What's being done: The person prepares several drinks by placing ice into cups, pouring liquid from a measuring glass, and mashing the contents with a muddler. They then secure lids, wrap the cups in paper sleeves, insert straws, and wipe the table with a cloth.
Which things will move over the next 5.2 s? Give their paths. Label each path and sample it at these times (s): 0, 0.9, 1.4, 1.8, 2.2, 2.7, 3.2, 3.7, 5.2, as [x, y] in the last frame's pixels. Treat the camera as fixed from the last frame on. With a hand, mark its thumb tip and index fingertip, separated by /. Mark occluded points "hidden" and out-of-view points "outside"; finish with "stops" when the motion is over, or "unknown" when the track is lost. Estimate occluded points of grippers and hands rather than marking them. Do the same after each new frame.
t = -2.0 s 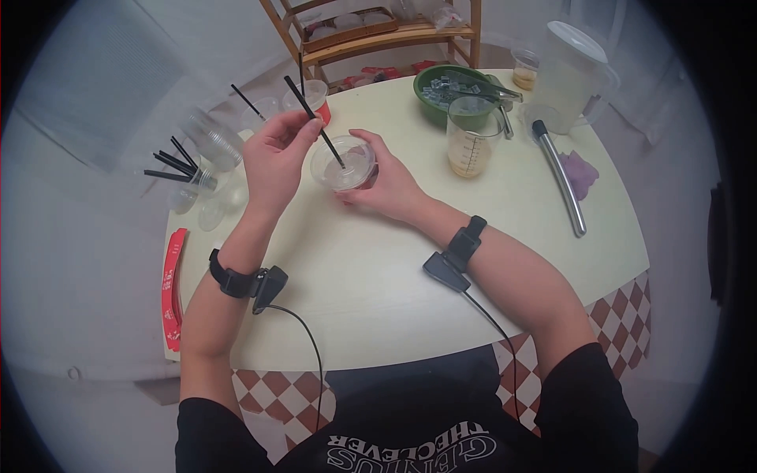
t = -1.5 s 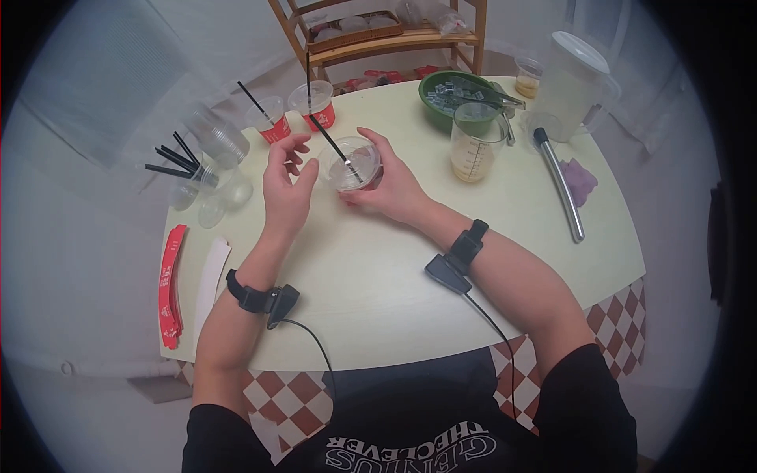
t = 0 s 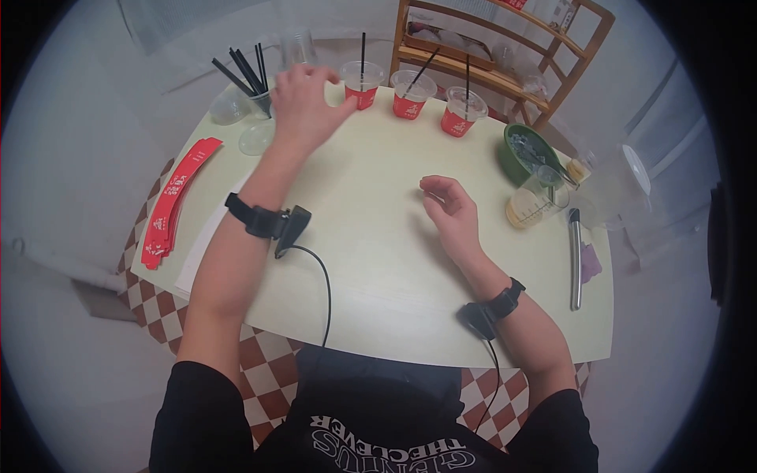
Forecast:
clear plastic cup: hidden [311, 65] [441, 176] [449, 182] stops
metal tongs: [551, 166] [551, 166] [551, 166] [548, 144] [530, 147] [531, 155] [545, 141] [491, 162] [542, 145]
left hand: [351, 98]/[331, 82] [335, 70]/[295, 35] [448, 204]/[437, 126] [439, 211]/[426, 143] [437, 213]/[431, 154] [438, 214]/[435, 160] [443, 213]/[439, 167] stops
right hand: [425, 200]/[424, 180] [448, 189]/[447, 170] [550, 159]/[558, 147] [553, 159]/[559, 151] [541, 158]/[543, 152] [539, 161]/[540, 155] [561, 154]/[561, 137] [521, 174]/[512, 149] [559, 155]/[553, 140]

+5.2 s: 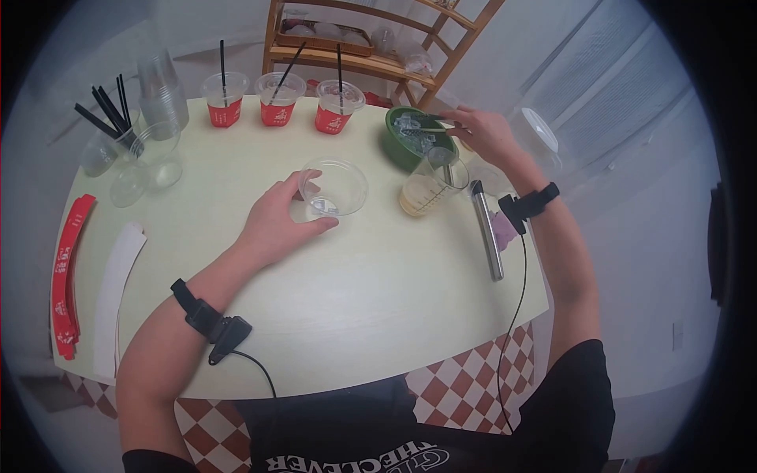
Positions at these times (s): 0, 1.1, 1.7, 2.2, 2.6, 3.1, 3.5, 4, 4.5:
metal tongs: [431, 124] [428, 136] [440, 145] stops
measuring glass: [432, 182] [432, 182] [429, 184] [419, 176] [383, 167] [374, 156] [383, 140] [373, 144] [391, 172]
right hand: [451, 132]/[443, 117] [442, 141]/[443, 128] [429, 186]/[465, 155] [402, 200]/[430, 139] [381, 197]/[386, 121] [382, 182]/[372, 113] [394, 164]/[383, 93] [385, 170]/[368, 100] [390, 171]/[417, 120]

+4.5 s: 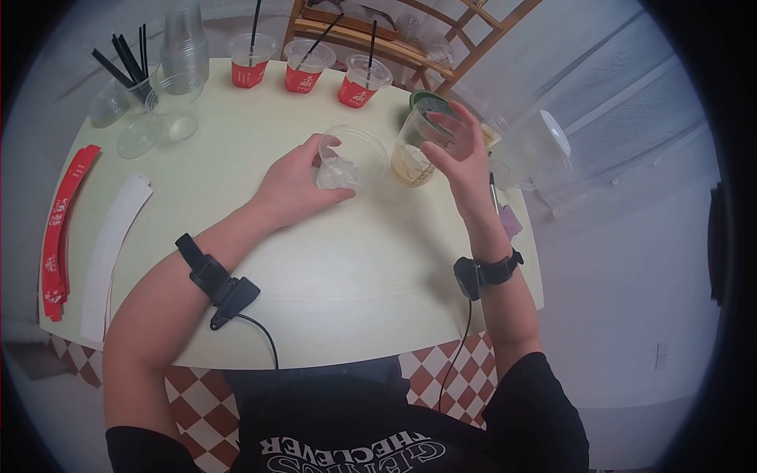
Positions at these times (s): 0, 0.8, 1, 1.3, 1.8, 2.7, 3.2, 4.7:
measuring glass: [422, 147] [445, 164] stops
steel muddler with black tip: [494, 199] [500, 217] [500, 219] [511, 226] [545, 229] [360, 61] [381, 86] [472, 170]
right hand: [419, 146]/[448, 103] [492, 166]/[495, 166] [487, 210]/[497, 212] [505, 219]/[505, 214] [549, 215]/[520, 208] [339, 62]/[358, 96] [342, 84]/[361, 119] [429, 142]/[417, 158]

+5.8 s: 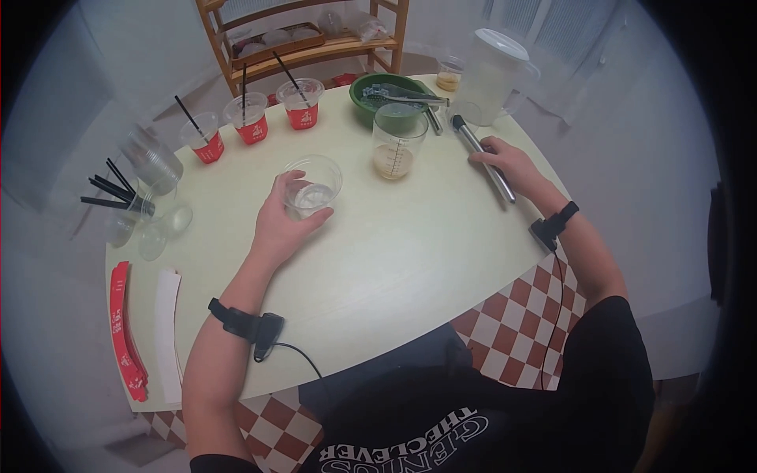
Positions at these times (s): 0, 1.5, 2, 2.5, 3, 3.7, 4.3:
clear plastic lid: [153, 241] [153, 241] [152, 237] [116, 219] [304, 189] [310, 187] [295, 178]
left hand: [327, 213]/[301, 175] [80, 200]/[92, 199] [164, 242]/[139, 231] [132, 218]/[103, 209] [313, 215]/[295, 173] [300, 208]/[284, 167] [173, 307]/[148, 281]
right hand: [485, 164]/[472, 154] [311, 219]/[324, 148] [310, 220]/[321, 152] [309, 223]/[319, 156] [332, 187]/[318, 150] [320, 196]/[310, 177] [317, 197]/[317, 159]

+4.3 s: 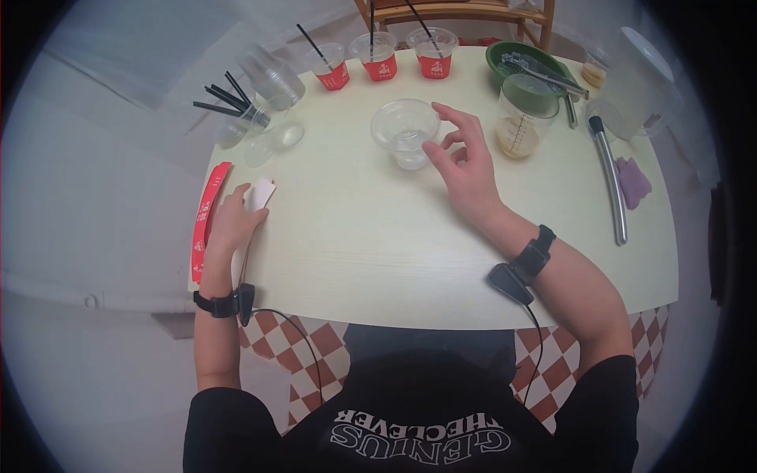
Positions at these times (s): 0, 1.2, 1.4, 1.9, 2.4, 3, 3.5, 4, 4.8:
red and white paper sleeve: [248, 227] outside [180, 15] [256, 102] [251, 105] [256, 105] [266, 110] [274, 110] [307, 125]
left hand: [258, 212]/[243, 184] [230, 51]/[259, 10] [222, 37]/[254, 18] [369, 65]/[376, 101] [372, 68]/[370, 102] [373, 72]/[376, 98] [377, 75]/[379, 99] [379, 70]/[372, 101] [393, 96]/[392, 111]
right hand: [421, 148]/[431, 110] outside outside [403, 108]/[412, 108] [393, 116]/[398, 116] [391, 116]/[396, 116] [390, 117]/[398, 123] [392, 120]/[399, 124] [391, 146]/[404, 138]

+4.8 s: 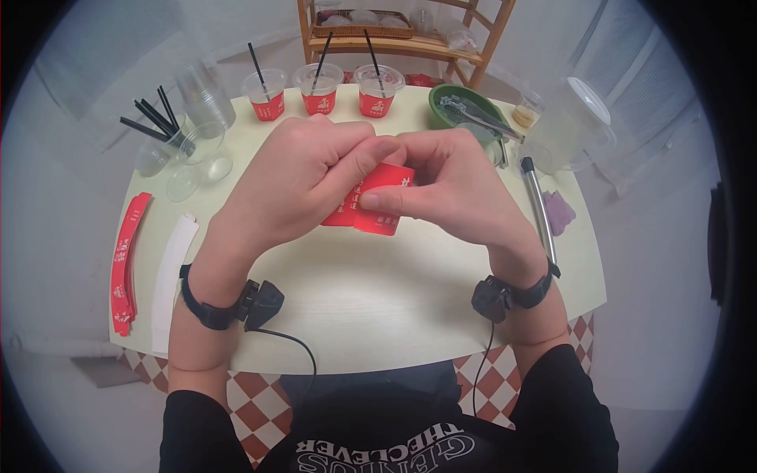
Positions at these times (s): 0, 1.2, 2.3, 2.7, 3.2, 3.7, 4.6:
clear plastic cup: [356, 176] [356, 176] [349, 178] [353, 176] [365, 158] [359, 167] [335, 169]
clear plastic lid: [356, 165] [356, 165] [349, 167] [357, 161] [376, 136] [370, 144] [334, 159]
red and white paper sleeve: [370, 197] [264, 131] [337, 205] [342, 198] [355, 179] [350, 187] [335, 194]
left hand: [381, 147]/[369, 161] [274, 120]/[239, 100] [372, 221]/[347, 147] [366, 220]/[344, 144] [363, 220]/[339, 139] [365, 219]/[337, 141] [269, 179]/[269, 157]
right hand: [368, 200]/[378, 190] [342, 175]/[366, 112] [351, 202]/[331, 146] [350, 190]/[335, 142] [360, 156]/[355, 118] [349, 167]/[348, 129] [330, 197]/[372, 120]

